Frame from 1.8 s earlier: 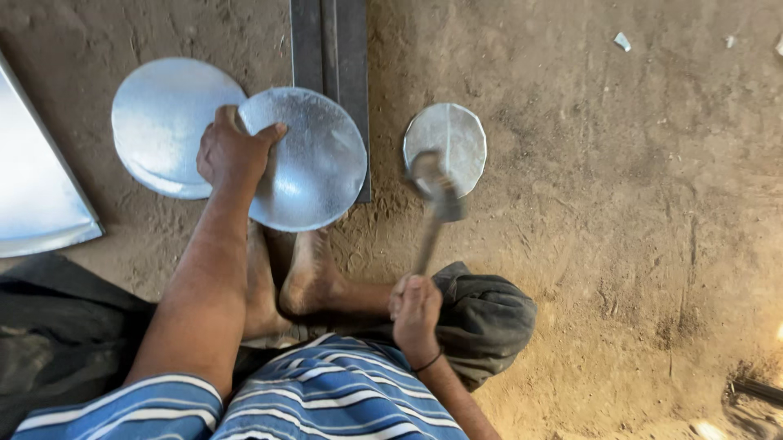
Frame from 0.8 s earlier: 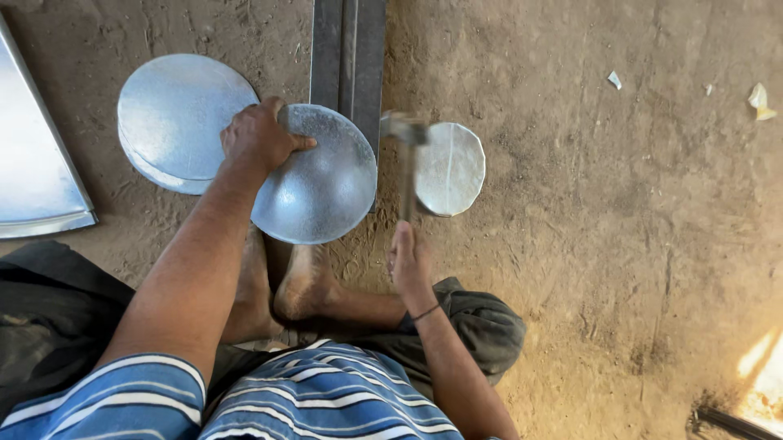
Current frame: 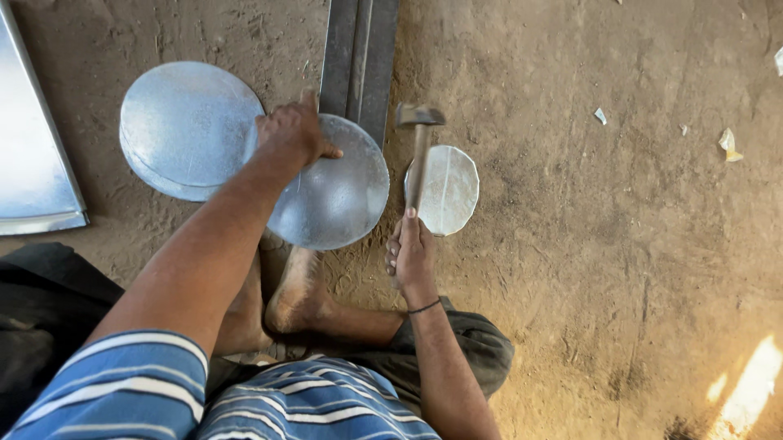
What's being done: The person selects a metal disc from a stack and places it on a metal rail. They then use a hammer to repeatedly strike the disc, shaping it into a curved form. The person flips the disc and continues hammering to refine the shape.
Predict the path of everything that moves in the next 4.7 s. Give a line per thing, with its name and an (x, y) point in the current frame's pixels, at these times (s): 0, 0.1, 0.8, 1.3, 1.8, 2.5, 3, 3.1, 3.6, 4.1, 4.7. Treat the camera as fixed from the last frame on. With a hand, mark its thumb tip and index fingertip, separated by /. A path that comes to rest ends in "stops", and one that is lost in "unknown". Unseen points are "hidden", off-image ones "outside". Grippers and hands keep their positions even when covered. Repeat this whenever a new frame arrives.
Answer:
wooden-handled hammer: (417, 169) (405, 169) (406, 178) (355, 286) stops
shiny metal disc: (325, 182) (331, 183) (334, 180) (362, 107) (346, 157) (336, 162) (328, 178) (329, 176) (328, 176) (324, 176) (319, 192)
left hand: (344, 158)/(309, 99) (350, 159)/(313, 99) (351, 156)/(311, 87) (356, 120)/(354, 118) (307, 132)/(286, 112) (337, 75)/(314, 101) (333, 100)/(308, 137) (333, 106)/(307, 133) (337, 110)/(299, 93) (340, 108)/(306, 117) (326, 109)/(304, 145)
right hand: (406, 213)/(394, 235) (405, 209)/(394, 233) (402, 217)/(394, 237) (385, 268)/(385, 278) (415, 139)/(427, 144) (371, 77)/(380, 131) (384, 97)/(386, 145) (390, 96)/(393, 136) (376, 108)/(387, 125) (371, 86)/(375, 127) (374, 100)/(369, 136)

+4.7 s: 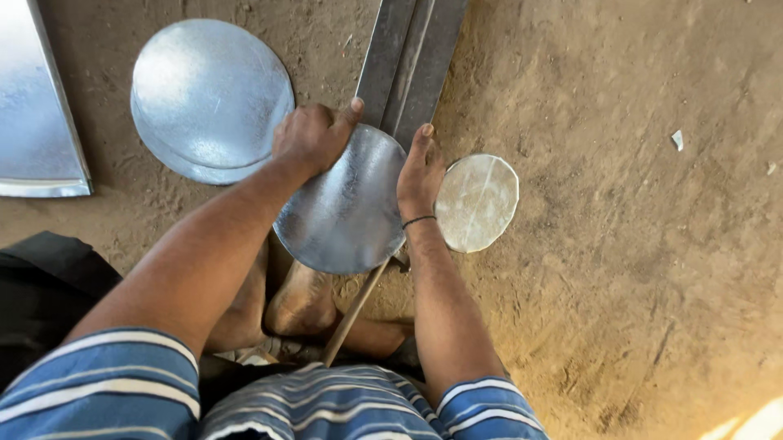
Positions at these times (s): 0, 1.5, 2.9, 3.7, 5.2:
wooden-handled hammer: (360, 302) (360, 302) (360, 302) (360, 302) (468, 264)
shiny metal disc: (341, 198) (345, 204) (338, 201) (224, 108) (214, 106)
metal disc with raised rim: (476, 203) (476, 203) (476, 203) (476, 203) (342, 144)
left hand: (365, 106)/(334, 137) (344, 99)/(327, 148) (356, 109)/(330, 129) (185, 145)/(151, 137) (320, 150)/(302, 129)
right hand: (422, 109)/(408, 139) (418, 124)/(408, 174) (415, 113)/(409, 140) (484, 240)/(461, 229) (450, 296)/(437, 281)

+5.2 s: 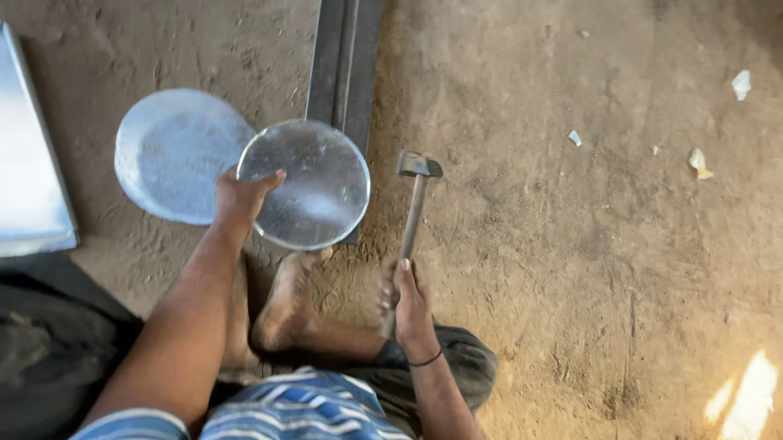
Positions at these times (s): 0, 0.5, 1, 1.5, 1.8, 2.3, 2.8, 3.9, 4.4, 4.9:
wooden-handled hammer: (414, 220) (401, 183) (453, 187) (450, 237) (475, 220) (406, 238) (394, 234) (364, 256) (450, 246) (415, 239)
metal disc with raised rim: (303, 185) (304, 186) (295, 182) (292, 181) (291, 179) (293, 176) (295, 172) (299, 191) (288, 206) (291, 209)
left hand: (285, 173)/(268, 163) (279, 172)/(262, 168) (273, 170)/(256, 164) (269, 165)/(258, 159) (266, 166)/(256, 161) (265, 165)/(254, 162) (266, 164)/(254, 164) (276, 196)/(233, 184) (295, 178)/(256, 156) (287, 182)/(250, 174)
right hand: (411, 263)/(399, 256) (405, 216)/(391, 237) (424, 232)/(404, 249) (420, 256)/(401, 265) (423, 259)/(404, 269) (400, 270)/(388, 282) (393, 280)/(381, 301) (358, 296)/(358, 310) (410, 275)/(393, 285) (407, 265)/(392, 276)

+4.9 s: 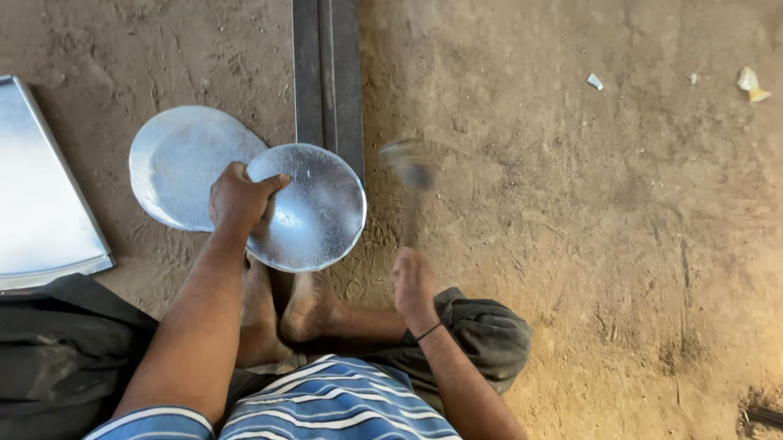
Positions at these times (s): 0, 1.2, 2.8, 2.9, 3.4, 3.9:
wooden-handled hammer: (412, 218) (396, 228) (391, 220) (447, 211) (476, 211) (400, 226)
left hand: (286, 181)/(251, 179) (264, 176)/(238, 188) (291, 169)/(257, 158) (288, 170)/(256, 167) (276, 172)/(250, 186) (268, 171)/(246, 191)
right hand: (414, 244)/(402, 258) (411, 259)/(404, 280) (398, 280)/(389, 285) (418, 272)/(401, 280) (428, 253)/(410, 265) (405, 252)/(397, 272)

